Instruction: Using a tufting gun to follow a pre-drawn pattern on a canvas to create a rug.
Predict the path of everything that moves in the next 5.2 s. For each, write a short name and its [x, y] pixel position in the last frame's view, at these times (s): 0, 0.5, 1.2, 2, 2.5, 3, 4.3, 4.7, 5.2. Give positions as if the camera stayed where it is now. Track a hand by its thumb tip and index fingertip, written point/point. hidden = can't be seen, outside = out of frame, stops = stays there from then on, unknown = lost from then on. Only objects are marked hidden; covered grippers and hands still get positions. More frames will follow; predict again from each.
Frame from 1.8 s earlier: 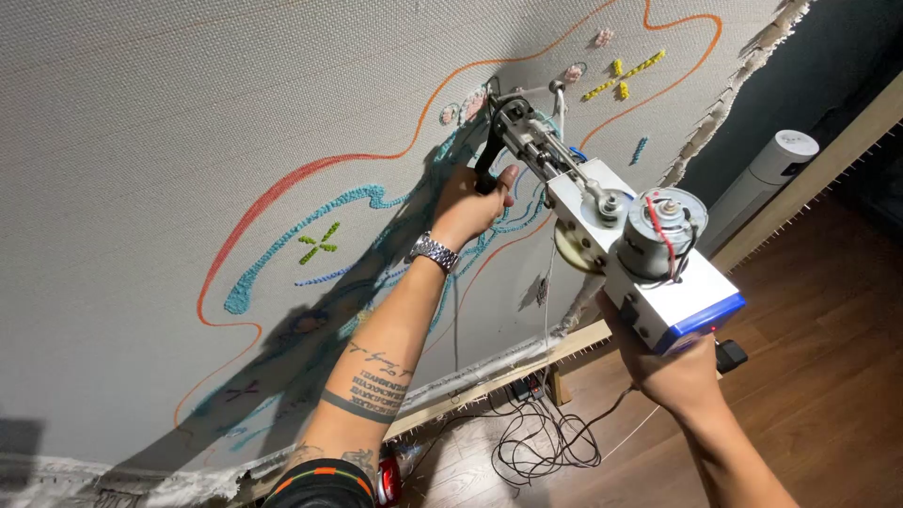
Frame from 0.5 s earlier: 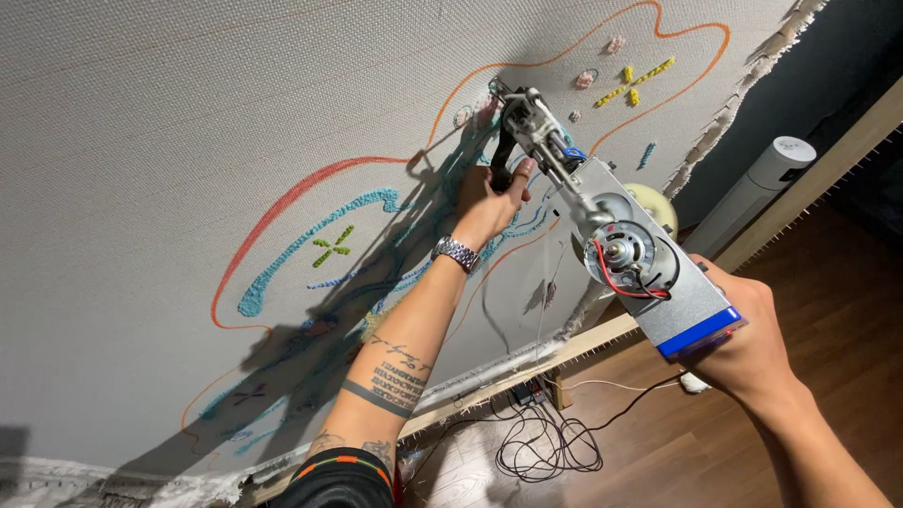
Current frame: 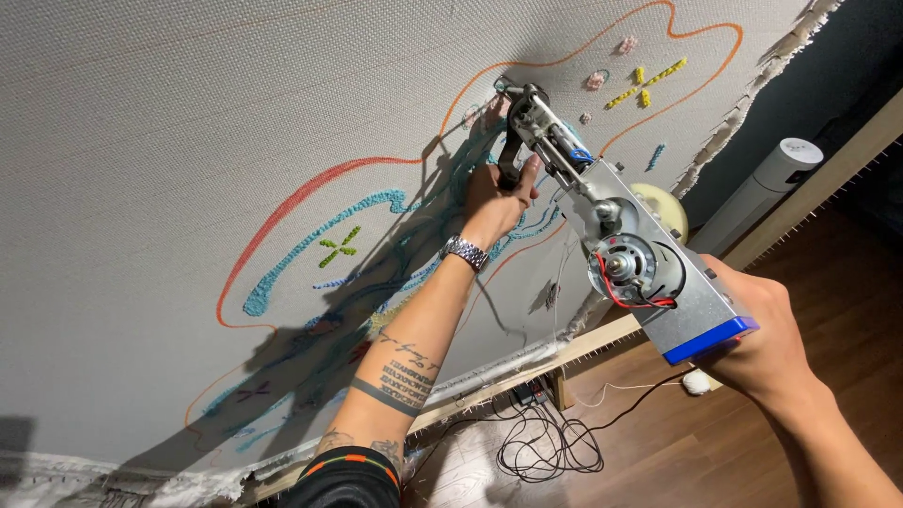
silver and blue tufting gun: [621, 240] [612, 236] [606, 234] [623, 240] [661, 256] [769, 231] [738, 268] [738, 280] [731, 269]
left hand: [541, 157]/[531, 196] [535, 158]/[532, 190] [525, 165]/[510, 176] [541, 168]/[529, 174] [557, 195]/[556, 212] [626, 219]/[648, 199] [519, 133]/[483, 152] [513, 153]/[506, 174] [558, 222]/[559, 207]
right hand: [701, 332]/[694, 306] [700, 303]/[673, 259] [701, 288]/[674, 250] [737, 267]/[705, 225] unknown

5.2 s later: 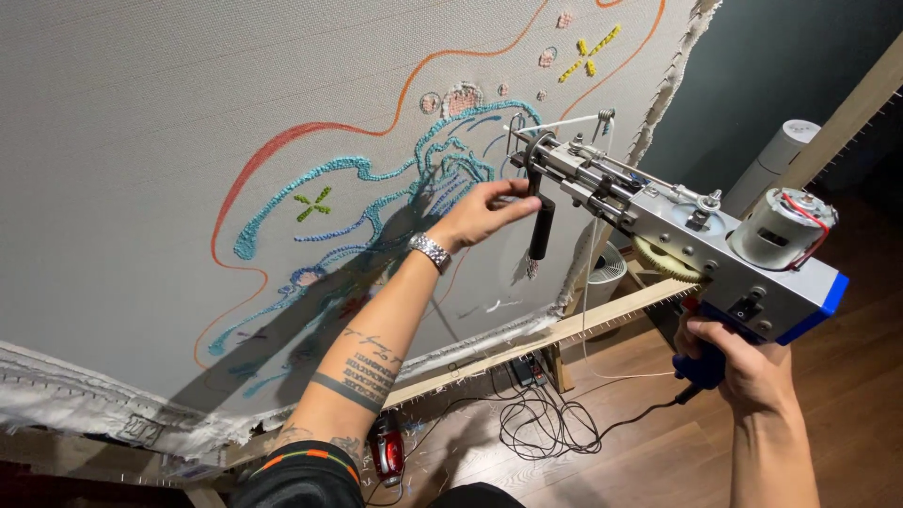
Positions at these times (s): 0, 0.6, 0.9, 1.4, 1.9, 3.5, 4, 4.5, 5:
silver and blue tufting gun: [694, 240] [690, 225] [703, 234] [714, 244] [679, 254] [486, 275] [521, 260] [582, 239] [626, 235]
white yarn strand: [586, 299] [586, 299] [586, 299] [586, 299] [586, 299] [752, 281] [651, 345] [520, 291] [520, 291]
left hand: [534, 201]/[541, 190] [586, 211]/[581, 222] [600, 228]/[587, 232] [599, 246]/[591, 250] [583, 228]/[571, 241] [469, 248]/[461, 261] [472, 249]/[468, 266] [499, 238]/[494, 249] [525, 227]/[514, 220]
right hand: [692, 321]/[704, 320] [701, 311]/[708, 302] [719, 324]/[727, 313] [729, 332]/[737, 326] [760, 361]/[691, 309] [807, 171]/[767, 176] [677, 296]/[682, 279] [627, 319]/[616, 298] [628, 299]/[634, 321]

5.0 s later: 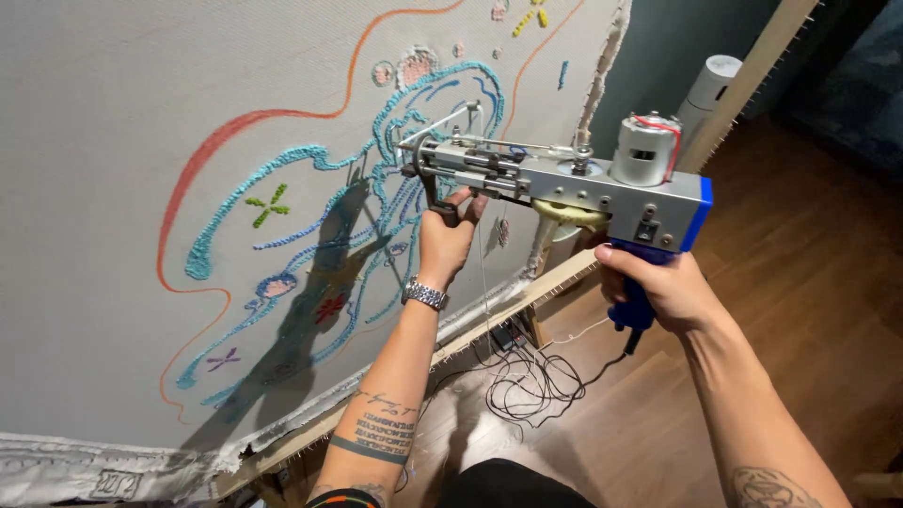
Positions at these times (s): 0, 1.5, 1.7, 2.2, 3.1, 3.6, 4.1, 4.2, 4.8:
silver and blue tufting gun: [586, 190] [600, 155] [577, 155] [544, 162] [534, 147] [605, 158] [633, 160] [633, 159] [614, 159]
left hand: [483, 200]/[471, 196] [488, 150]/[484, 156] [472, 145]/[474, 156] [448, 149]/[444, 158] [443, 131]/[449, 135] [487, 159]/[502, 161] [504, 170]/[517, 175] [503, 170]/[518, 175] [487, 168]/[505, 172]
right hand: [598, 255]/[608, 276] [598, 218]/[619, 232] [573, 220]/[589, 228] [536, 221]/[547, 244] [522, 203]/[541, 223] [613, 228]/[624, 233] [641, 237]/[644, 239] [641, 239]/[651, 235] [617, 241]/[628, 249]

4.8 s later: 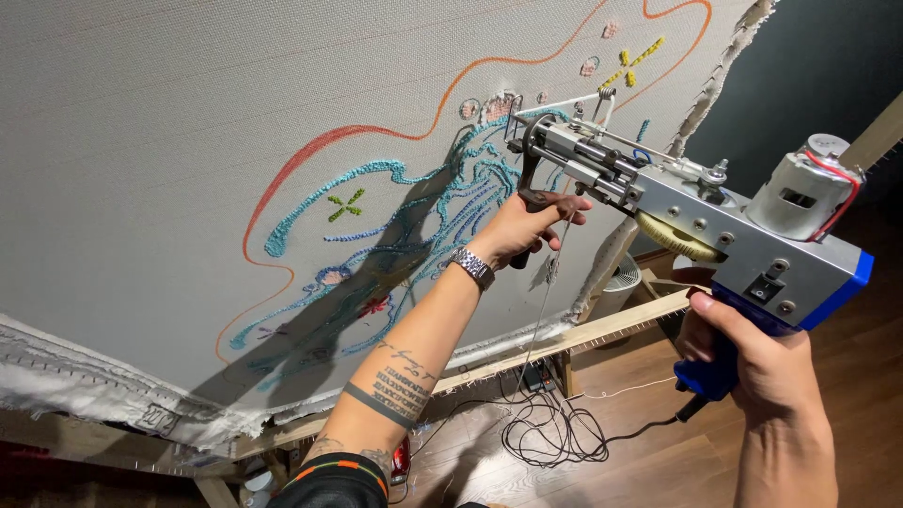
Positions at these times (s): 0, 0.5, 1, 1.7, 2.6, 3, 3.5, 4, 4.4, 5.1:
silver and blue tufting gun: [705, 219] [681, 200] [640, 202] [603, 198] [678, 195] [717, 209] [724, 208] [728, 213] [717, 218] [711, 221]
left hand: [572, 201]/[587, 208] [568, 190]/[574, 201] [559, 178]/[560, 187] [533, 170]/[529, 165] [572, 184]/[582, 184] [586, 194]/[593, 197] [473, 107]/[492, 116] [497, 108]/[499, 114] [508, 137]/[494, 146] [495, 137]/[496, 144]
right hand: [695, 298]/[703, 308] [675, 276]/[688, 283] [625, 274]/[635, 268] [584, 262]/[580, 270] [666, 273]/[685, 276] [698, 294]/[712, 310] [702, 292]/[719, 329] [709, 294]/[680, 268] [700, 296]/[673, 270] [694, 303]/[704, 308]

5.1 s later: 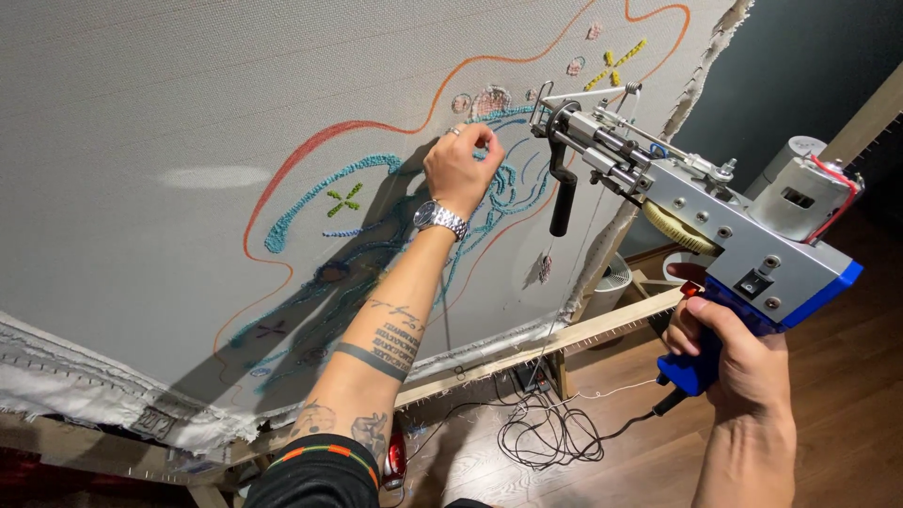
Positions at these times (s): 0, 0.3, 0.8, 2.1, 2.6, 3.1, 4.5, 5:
silver and blue tufting gun: [705, 219] [696, 222] [687, 204] [609, 188] [628, 182] [714, 207] [727, 215] [693, 209]
left hand: [490, 138]/[491, 144] [529, 178]/[523, 172] [583, 188]/[572, 185] [544, 161]/[544, 163] [558, 158]/[557, 162] [588, 182]/[600, 187] [538, 171]/[545, 169] [578, 198]/[585, 200]
right hand: [690, 301]/[700, 305] [687, 301]/[698, 296] [684, 286]/[694, 287] [595, 258]/[597, 259] [614, 250]/[611, 246] [706, 299]/[730, 295] [720, 301]/[716, 276] [694, 291]/[681, 265]

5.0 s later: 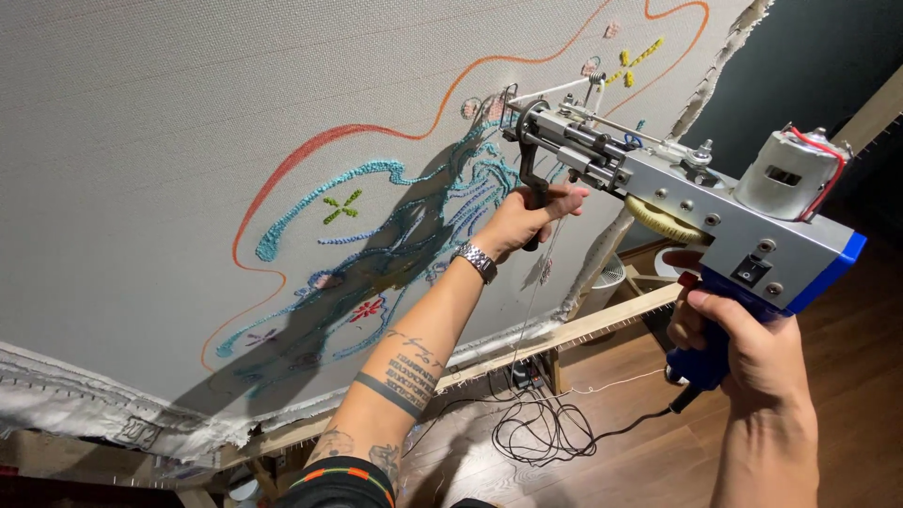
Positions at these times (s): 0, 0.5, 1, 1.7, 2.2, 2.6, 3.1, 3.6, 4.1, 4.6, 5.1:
silver and blue tufting gun: [691, 209] [690, 206] [662, 191] [597, 195] [597, 188] [641, 185] [709, 214] [749, 213] [725, 213] [704, 224] [713, 234]
left hand: [574, 198]/[581, 199] [584, 208]/[576, 214] [575, 189]/[572, 193] [529, 174]/[526, 171] [534, 161]/[528, 159] [551, 173]/[563, 162] [590, 199]/[595, 202] [555, 159]/[541, 148] [491, 128]/[485, 130] [572, 214]/[564, 192] [580, 206]/[590, 223]
right hand: [693, 293]/[679, 266] [691, 290]/[669, 259] [659, 274]/[660, 266] [575, 262]/[575, 266] [578, 256]/[580, 264] [628, 263]/[643, 276] [705, 306]/[700, 283] [734, 309]/[723, 316] [718, 310]/[713, 289] [711, 315]/[715, 303] [717, 320]/[709, 302]

